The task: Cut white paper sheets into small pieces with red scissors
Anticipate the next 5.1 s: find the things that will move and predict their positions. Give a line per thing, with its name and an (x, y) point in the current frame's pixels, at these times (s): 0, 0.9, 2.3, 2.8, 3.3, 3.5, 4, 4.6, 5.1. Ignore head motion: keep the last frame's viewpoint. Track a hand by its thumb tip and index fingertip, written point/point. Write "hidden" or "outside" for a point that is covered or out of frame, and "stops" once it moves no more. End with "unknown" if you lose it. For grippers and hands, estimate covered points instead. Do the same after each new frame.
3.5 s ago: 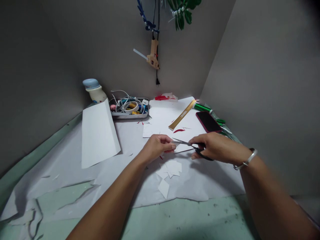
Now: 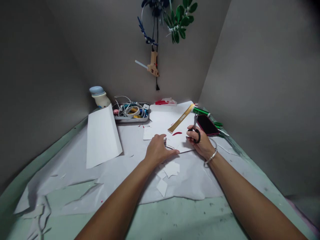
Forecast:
black-handled scissors: (195, 129) (197, 128) (194, 129) (193, 131) (187, 134) (185, 135) (193, 130) (189, 132) (189, 133)
white paper sheet with notched edge: (179, 143) (183, 135) (172, 121) (168, 117) (175, 121) (175, 121) (173, 116) stops
left hand: (178, 152)/(168, 138) (172, 133)/(168, 131) (171, 139)/(170, 130) (168, 134)/(169, 134) (175, 137)/(175, 139) (176, 138)/(177, 137) (171, 132)/(172, 133) (173, 133)/(174, 137) (175, 134)/(175, 139)
right hand: (188, 133)/(189, 129) (189, 131)/(190, 128) (183, 132)/(188, 128) (184, 132)/(188, 128) (178, 135)/(181, 131) (177, 136)/(180, 132) (182, 131)/(189, 127) (178, 134)/(184, 128) (179, 134)/(183, 128)

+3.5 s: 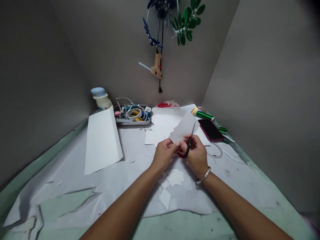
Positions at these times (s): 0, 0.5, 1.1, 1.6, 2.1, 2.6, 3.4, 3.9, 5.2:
black-handled scissors: (190, 141) (199, 137) (195, 138) stops
left hand: (181, 144)/(181, 143) (176, 138)/(177, 138) (177, 139)/(179, 143) (180, 140)/(180, 146) (179, 140)/(180, 145) (179, 140)/(179, 145) (181, 142)/(181, 146) stops
right hand: (182, 142)/(185, 138) (187, 137)/(194, 132) (183, 140)/(189, 133) (184, 140)/(188, 134) (185, 139)/(189, 135) (184, 140)/(189, 134) (185, 139)/(189, 136) stops

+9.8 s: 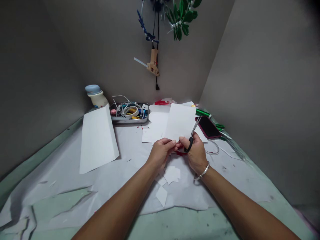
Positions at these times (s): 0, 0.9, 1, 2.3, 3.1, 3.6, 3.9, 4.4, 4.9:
black-handled scissors: (193, 135) (192, 135) (192, 135) (182, 146) stops
white paper sheet with notched edge: (181, 121) (180, 121) (180, 121) (168, 116) (173, 117) (173, 117) (174, 117) stops
left hand: (178, 141)/(177, 143) (178, 139)/(177, 142) (178, 139)/(176, 143) (162, 131)/(160, 135) (165, 133)/(163, 138) (165, 133)/(163, 137) (166, 133)/(164, 138) (166, 134)/(164, 138) (166, 135)/(164, 135)
right hand: (181, 137)/(184, 133) (181, 137)/(184, 133) (181, 137)/(184, 133) (177, 153)/(178, 155) (179, 151)/(179, 149) stops

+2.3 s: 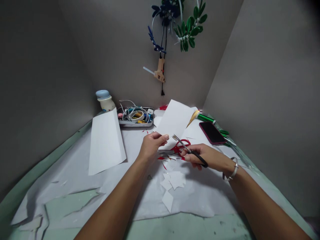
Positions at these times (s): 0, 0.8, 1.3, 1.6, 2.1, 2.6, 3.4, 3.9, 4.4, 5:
black-handled scissors: (189, 151) (190, 148) (189, 148) (189, 148) (189, 148) (190, 149) (190, 149) (192, 147) (204, 159) (204, 159)
white paper sheet with notched edge: (175, 121) (180, 123) (179, 123) (181, 123) (180, 123) (182, 125) (183, 126) (184, 128) (186, 138) (193, 146)
small white paper diamond: (170, 143) (172, 143) (172, 143) (173, 143) (172, 143) (173, 144) (174, 144) (174, 144) (176, 149) (178, 153)
left hand: (169, 136)/(166, 140) (172, 138)/(169, 142) (172, 138)/(170, 142) (173, 138)/(170, 142) (173, 138)/(170, 143) (173, 140)/(171, 139) (174, 142)/(172, 138) (173, 141)/(171, 138) (174, 149)/(175, 143) (177, 156)/(182, 145)
right hand: (184, 158)/(184, 159) (186, 156)/(186, 154) (186, 156)/(186, 154) (185, 155)/(184, 154) (185, 154)/(184, 154) (185, 157)/(186, 154) (186, 157)/(187, 155) (188, 157)/(189, 154) (205, 173)/(199, 161) (205, 173)/(202, 163)

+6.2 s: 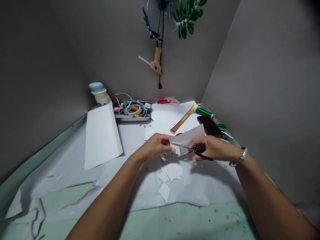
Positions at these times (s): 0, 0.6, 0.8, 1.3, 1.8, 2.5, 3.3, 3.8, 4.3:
black-handled scissors: (193, 150) (192, 150) (191, 150) (192, 140) (186, 138) (187, 136) (192, 140) (194, 144) (194, 146)
white paper sheet with notched edge: (189, 140) (188, 141) (187, 140) (185, 151) stops
small white paper diamond: (177, 150) (177, 151) (176, 151) (174, 146) (176, 141) (178, 140) (176, 138) (176, 141) (177, 142)
left hand: (175, 152)/(181, 143) (176, 153)/(182, 143) (175, 152)/(181, 141) (174, 148)/(171, 128) (177, 145)/(174, 127) (177, 141)/(176, 142) (177, 140)/(174, 141) (175, 141)/(173, 141) (176, 143)/(175, 141)
right hand: (193, 163)/(192, 154) (191, 163)/(189, 153) (190, 162)/(188, 153) (187, 148)/(187, 142) (179, 145)/(178, 137) (182, 143)/(181, 136) (186, 148)/(185, 138) (193, 155)/(189, 145) (192, 156)/(187, 145)

